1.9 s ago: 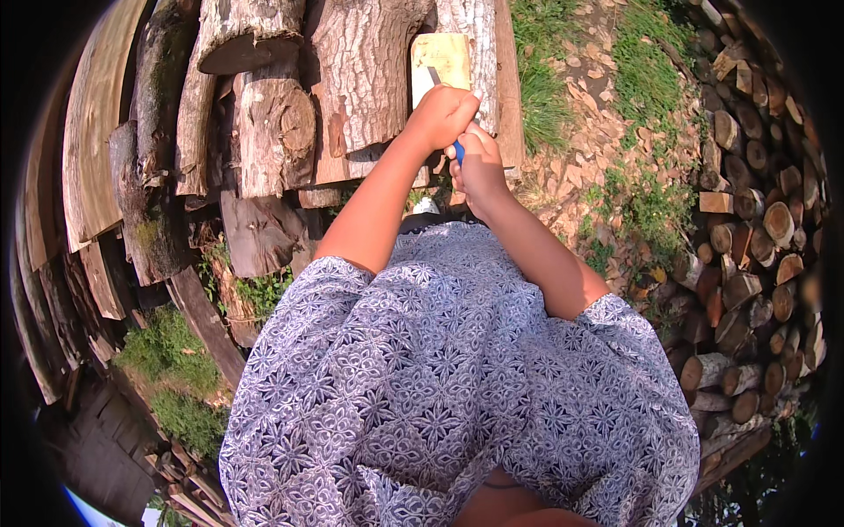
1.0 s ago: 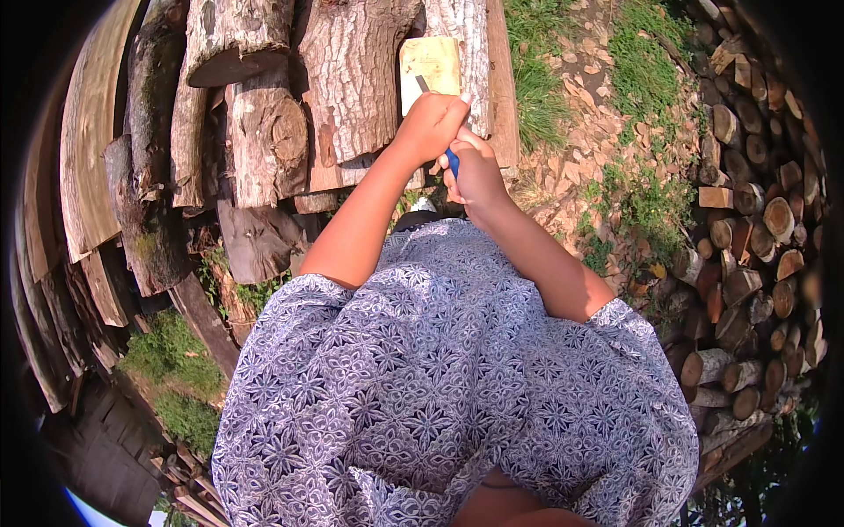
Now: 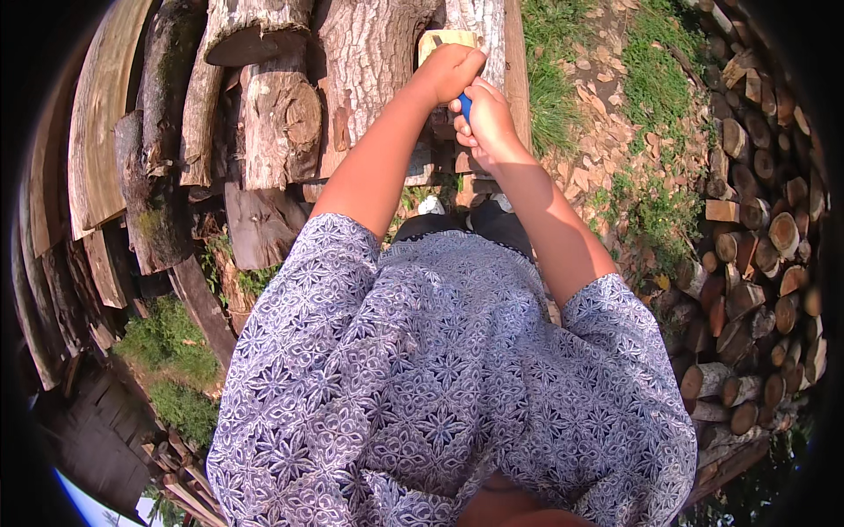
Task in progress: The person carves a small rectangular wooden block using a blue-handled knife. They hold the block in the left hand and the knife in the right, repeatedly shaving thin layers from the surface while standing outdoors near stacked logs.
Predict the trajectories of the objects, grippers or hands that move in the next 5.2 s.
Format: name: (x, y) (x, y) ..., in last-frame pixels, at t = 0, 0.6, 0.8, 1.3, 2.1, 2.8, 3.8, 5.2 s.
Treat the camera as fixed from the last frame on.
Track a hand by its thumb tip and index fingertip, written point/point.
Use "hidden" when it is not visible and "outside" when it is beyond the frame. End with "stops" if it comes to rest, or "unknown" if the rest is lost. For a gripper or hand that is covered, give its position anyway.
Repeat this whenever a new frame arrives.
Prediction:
blue-handled chisel knife: (460, 91) (459, 120) (460, 128) (466, 95) (457, 121) (467, 96) (457, 122) (463, 118)
left hand: (486, 54)/(469, 76) (485, 88)/(467, 109) (486, 95)/(467, 116) (487, 57)/(472, 79) (485, 82)/(469, 102) (492, 56)/(474, 75) (479, 93)/(460, 111) (485, 95)/(469, 110)
right hand: (467, 91)/(454, 88) (467, 126)/(452, 119) (469, 132)/(453, 124) (473, 95)/(458, 89) (462, 120)/(455, 120) (469, 95)/(460, 90) (449, 135)/(440, 126) (460, 133)/(450, 123)

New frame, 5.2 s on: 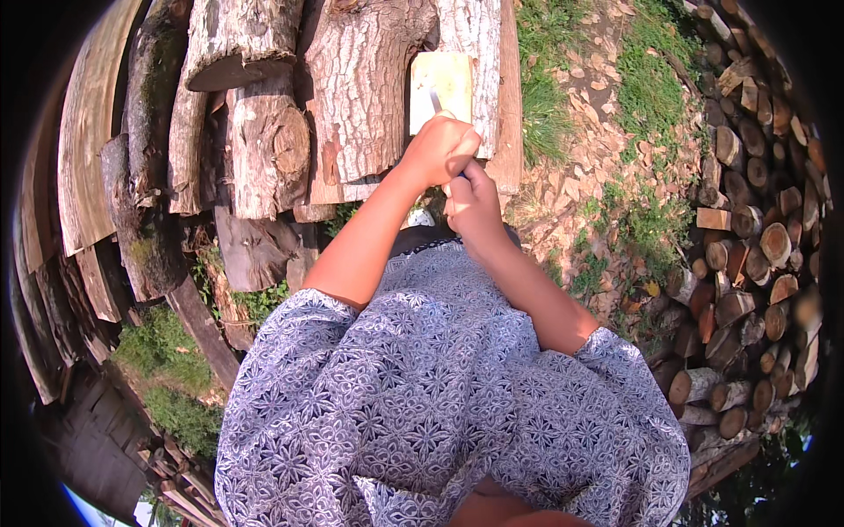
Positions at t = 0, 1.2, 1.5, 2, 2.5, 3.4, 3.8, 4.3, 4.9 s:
small pale wooden block: (442, 87) (442, 87) (442, 87) (442, 87) (453, 93) (470, 74) (461, 88) (440, 106) (441, 95)
blue-handled chisel knife: (455, 153) (474, 121) (459, 153) (450, 128) (525, 149) (569, 140) (568, 145) (546, 156) (518, 190)
left hand: (479, 130)/(462, 143) (496, 88)/(477, 101) (482, 131)/(466, 143) (480, 100)/(459, 116) (462, 145)/(456, 118) (491, 103)/(486, 85) (474, 120)/(473, 102) (435, 150)/(449, 130) (441, 138)/(459, 118)
right hand: (452, 170)/(442, 159) (467, 130)/(462, 128) (453, 171)/(445, 166) (444, 141)/(437, 129) (541, 170)/(527, 137) (591, 163)/(566, 130) (588, 167)/(563, 134) (565, 185)/(544, 146) (527, 221)/(521, 177)

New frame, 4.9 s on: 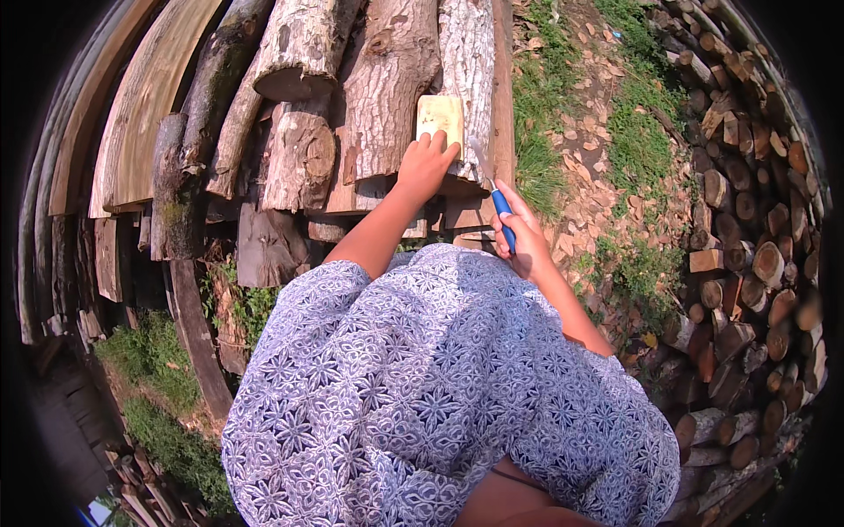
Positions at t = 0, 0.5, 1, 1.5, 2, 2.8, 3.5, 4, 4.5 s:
small pale wooden block: (439, 125) (438, 123) (437, 123) (441, 121) (441, 121) (449, 119) (439, 129) (426, 126) (430, 151)
blue-handled chisel knife: (496, 192) (489, 198) (467, 176) (432, 167) (429, 158) (521, 170) (547, 185) (558, 143) (514, 181)
left hand: (438, 162)/(453, 145) (431, 158)/(449, 144) (431, 160)/(439, 147) (452, 148)/(450, 165) (454, 143)/(439, 160) (460, 143)/(420, 115) (432, 121)/(413, 109) (427, 84)/(412, 88) (414, 147)/(414, 141)
right hand: (504, 216)/(499, 184) (492, 221)/(491, 191) (465, 198)/(471, 168) (433, 171)/(424, 168) (428, 159)/(419, 163) (510, 183)/(508, 180) (563, 201)/(560, 183) (574, 141)/(568, 132) (535, 189)/(523, 174)

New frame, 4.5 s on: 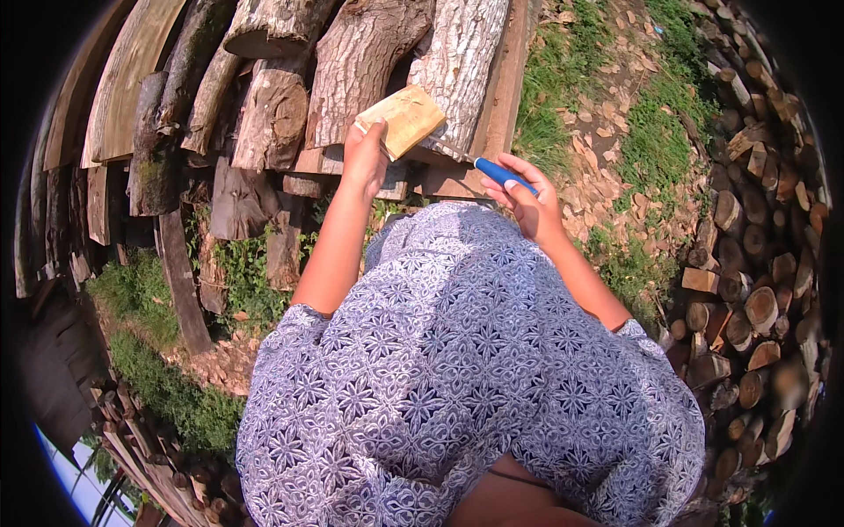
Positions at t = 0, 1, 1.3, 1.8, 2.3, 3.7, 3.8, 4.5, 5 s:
small pale wooden block: (401, 121) (441, 145) (451, 153) (481, 144) (512, 176) (435, 157) (433, 136) (430, 97) (422, 100)
blue-handled chisel knife: (485, 167) (496, 107) (494, 109) (518, 117) (555, 139) (597, 115) (599, 112) (574, 86) (546, 46)
left hand: (381, 117)/(386, 108) (428, 155)/(414, 133) (441, 160)/(423, 136) (478, 150)/(459, 126) (504, 183)/(483, 171) (434, 175)/(425, 161) (433, 152)/(422, 140) (422, 85)/(392, 86) (386, 80)/(394, 82)
right hand: (507, 180)/(499, 160) (465, 121)/(479, 121) (467, 120)/(479, 122) (489, 124)/(495, 125) (540, 116)/(540, 120) (582, 95)/(581, 92) (590, 100)/(589, 103) (577, 88)/(569, 82) (525, 40)/(533, 57)

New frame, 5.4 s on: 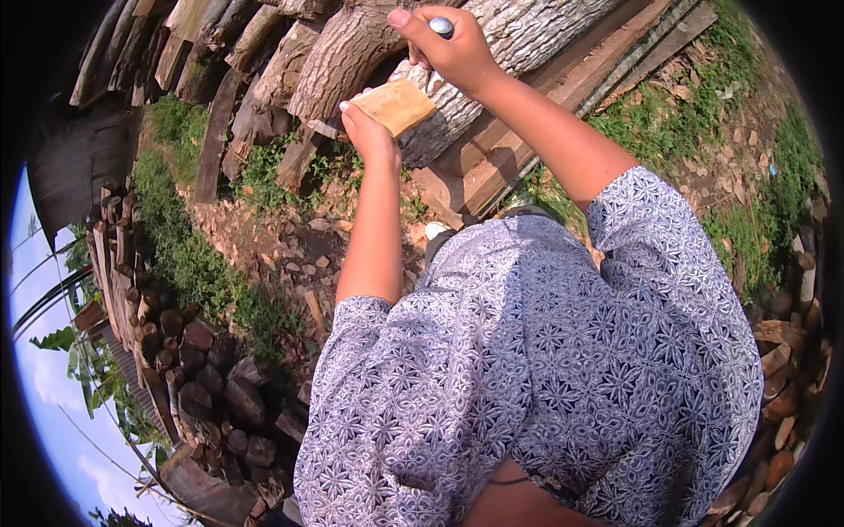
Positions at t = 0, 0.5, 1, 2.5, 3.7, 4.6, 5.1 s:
small pale wooden block: (393, 108) (399, 118) (397, 118) (424, 83) (393, 86) (393, 86) (410, 93)
blue-handled chisel knife: (437, 40) (430, 86) (460, 123) (424, 136) (416, 124) (415, 125) (410, 102)
left hand: (340, 105)/(364, 92) (354, 118)/(368, 118) (380, 143)/(381, 136) (410, 108)/(432, 126) (411, 99)/(422, 113) (410, 97)/(422, 113) (429, 137)/(392, 104)
right hand: (396, 24)/(409, 19) (440, 62)/(434, 73) (491, 132)/(483, 115) (423, 162)/(435, 133) (422, 146)/(420, 120) (414, 144)/(415, 116) (419, 124)/(417, 100)

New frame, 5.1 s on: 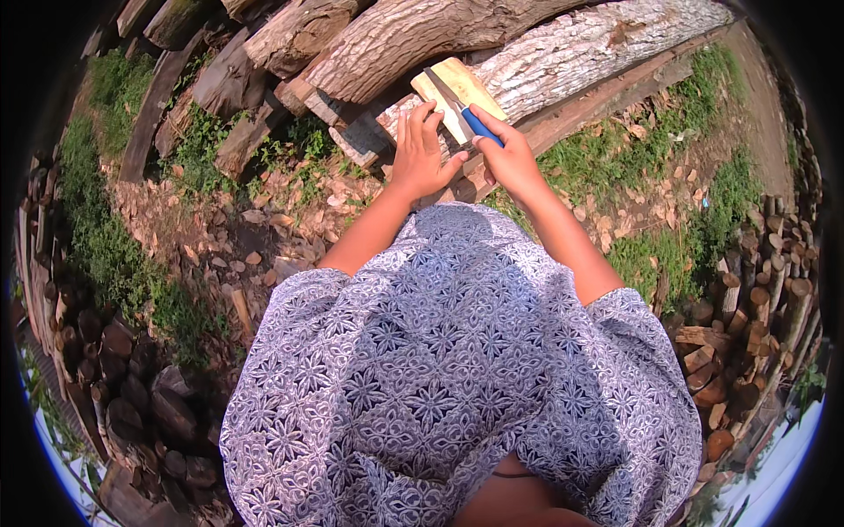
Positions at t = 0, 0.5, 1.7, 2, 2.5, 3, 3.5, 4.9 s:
small pale wooden block: (458, 100) (445, 88) (423, 99) (422, 87) stops
blue-handled chisel knife: (467, 113) (512, 115) (481, 147) (459, 141) (457, 130) (450, 125) (449, 121) (439, 104)
left hand: (468, 152)/(441, 108) (443, 123)/(429, 96) (468, 156)/(438, 106) (496, 188)/(474, 128) (481, 152)/(465, 134) (482, 139)/(464, 129) (484, 129)/(466, 124) (468, 114)/(449, 110)
right hand: (475, 140)/(470, 112) (530, 147)/(519, 113) (504, 171)/(491, 140) (483, 168)/(469, 147) (463, 139)/(459, 137) (447, 128)/(444, 134) (445, 127)/(443, 136) (428, 114)/(432, 124)

